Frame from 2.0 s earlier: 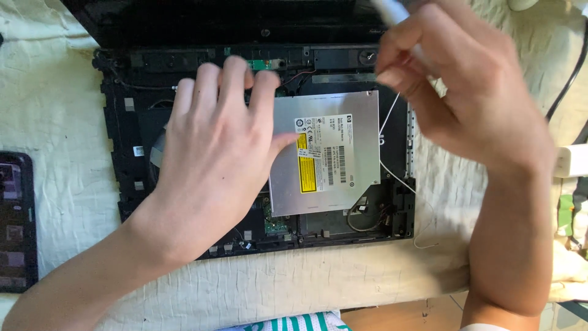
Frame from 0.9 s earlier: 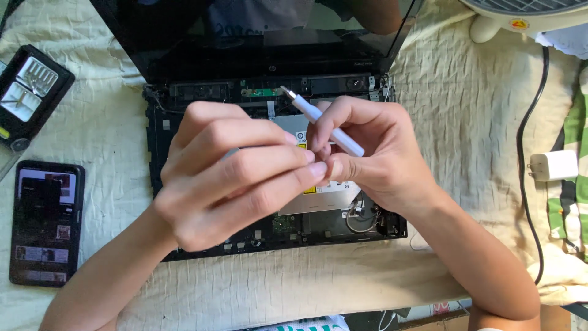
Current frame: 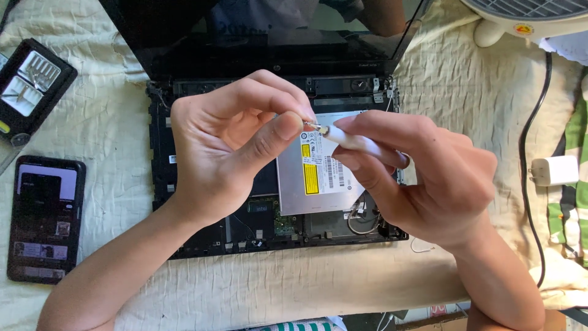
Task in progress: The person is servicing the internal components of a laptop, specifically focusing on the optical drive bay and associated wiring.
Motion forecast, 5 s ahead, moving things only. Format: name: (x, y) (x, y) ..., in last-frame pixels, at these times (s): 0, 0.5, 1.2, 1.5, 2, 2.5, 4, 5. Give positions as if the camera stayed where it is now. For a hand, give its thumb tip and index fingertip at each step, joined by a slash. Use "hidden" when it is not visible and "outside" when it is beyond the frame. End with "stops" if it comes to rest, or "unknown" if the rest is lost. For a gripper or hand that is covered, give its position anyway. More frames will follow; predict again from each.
white precision screwdriver: (358, 143) (362, 142) (361, 141) (363, 138) (364, 147) (363, 150) (355, 184) (293, 91)
tiny screw: (305, 122) (310, 122) (311, 123) (309, 124) (313, 134) (314, 138) (304, 186) hidden
left hand: (295, 124)/(300, 123) (298, 125)/(305, 126) (300, 123)/(311, 124) (299, 123)/(308, 122) (302, 137)/(309, 127) (305, 141)/(317, 129) (322, 192)/(325, 171) (268, 137)/(252, 97)
right hand: (347, 150)/(350, 133) (354, 146)/(363, 128) (355, 143)/(363, 126) (359, 146)/(365, 123) (358, 152)/(372, 129) (358, 153)/(372, 128) (375, 162)/(345, 183) (275, 103)/(296, 102)

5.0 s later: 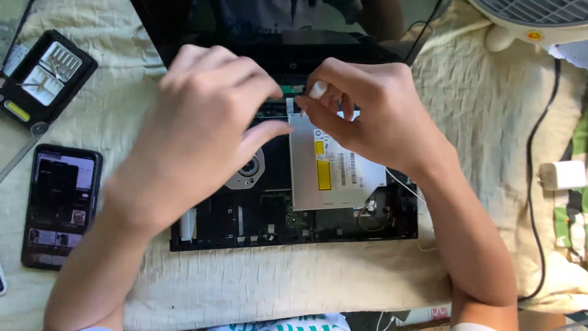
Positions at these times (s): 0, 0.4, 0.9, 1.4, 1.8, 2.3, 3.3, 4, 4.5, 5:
white precision screwdriver: (317, 90) (309, 89) (308, 90) (304, 91) (295, 98) hidden hidden hidden (297, 93) hidden
left hand: (289, 134)/(276, 94) (302, 118)/(282, 104) (302, 113)/(281, 108) (301, 106)/(289, 103) (296, 106)/(291, 113) (317, 108)/(296, 96) (315, 99)/(299, 95) (319, 121)/(304, 74) (299, 105)/(314, 98) (297, 104)/(270, 102)
right hand: (299, 101)/(319, 101) (292, 96)/(308, 98) (291, 98)/(308, 98) (287, 98)/(318, 102) (302, 87)/(306, 89) (293, 76)/(320, 87) (280, 85)/(333, 101) (288, 91)/(297, 79) (304, 92)/(297, 77) (277, 86)/(310, 103)

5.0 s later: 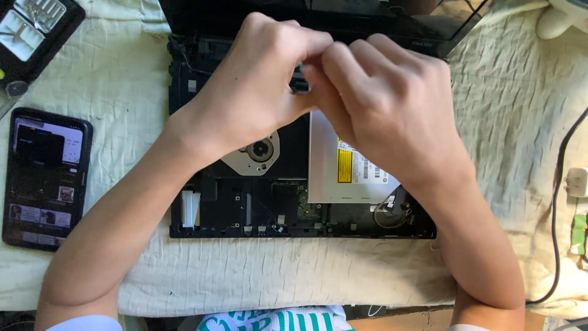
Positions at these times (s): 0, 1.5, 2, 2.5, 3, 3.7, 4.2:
white precision screwdriver: hidden (328, 80) (330, 75) (333, 70) (330, 75) (330, 76) (447, 55)
left hand: (325, 85)/(297, 81) (332, 98)/(329, 95) (335, 90)/(324, 90) (328, 86)/(324, 88) (327, 90)/(320, 95) (318, 87)/(324, 97) (311, 82)/(324, 19)
right hand: (309, 61)/(346, 86) (334, 70)/(336, 74) (322, 67)/(331, 79) (317, 63)/(348, 88) (332, 71)/(343, 82) (326, 74)/(341, 95) (458, 58)/(476, 45)

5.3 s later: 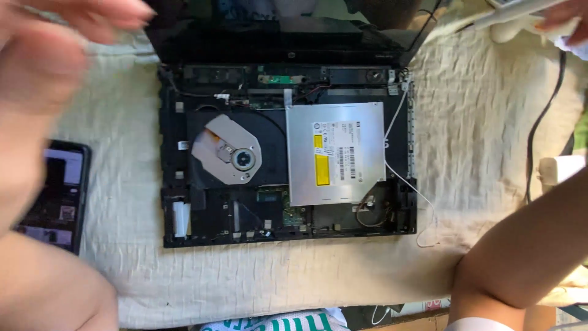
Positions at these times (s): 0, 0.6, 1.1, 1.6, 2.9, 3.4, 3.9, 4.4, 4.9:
white precision screwdriver: (519, 10) (545, 27) (401, 59) (396, 59) (389, 61) (393, 58) (364, 101) (359, 107) (406, 114)
left hand: (45, 67)/(68, 67) (154, 47)/(158, 35) (185, 89)/(185, 50) (181, 90)/(181, 58) (176, 80)/(178, 57) (179, 86)/(176, 65) (305, 119)/(301, 89) (306, 121)/(317, 130) (303, 96)/(314, 99)
right hand: outside/(534, 24) (584, 12)/(490, 21) (385, 69)/(374, 67) (384, 72)/(377, 72) (395, 72)/(384, 73) (408, 74)/(398, 73) (350, 110)/(349, 112) (321, 133)/(319, 128) (402, 108)/(354, 95)

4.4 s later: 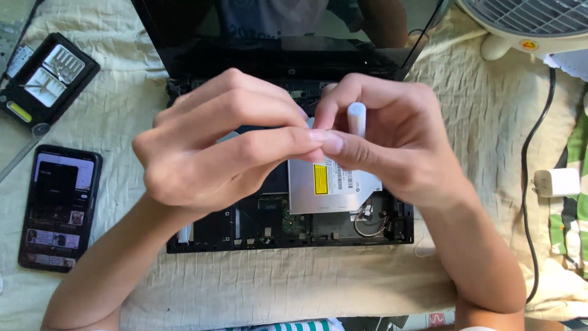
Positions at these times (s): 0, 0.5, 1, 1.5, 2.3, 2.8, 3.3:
white precision screwdriver: (356, 120) (398, 126) (384, 113) (374, 119) (361, 102) (353, 118) (259, 150)
tiny screw: hidden hidden (315, 99) (314, 99) (292, 91) hidden hidden
left hand: (308, 131)/(318, 139) (305, 109)/(315, 112) (303, 98)/(317, 97) (302, 97)/(318, 98) (309, 147)/(329, 93) (228, 122)/(230, 92) (252, 167)/(245, 141)
right hand: (322, 142)/(320, 138) (392, 120)/(352, 109) (349, 129)/(367, 100) (336, 134)/(360, 101) (376, 104)/(367, 100) (366, 161)/(383, 111) (241, 153)/(255, 150)

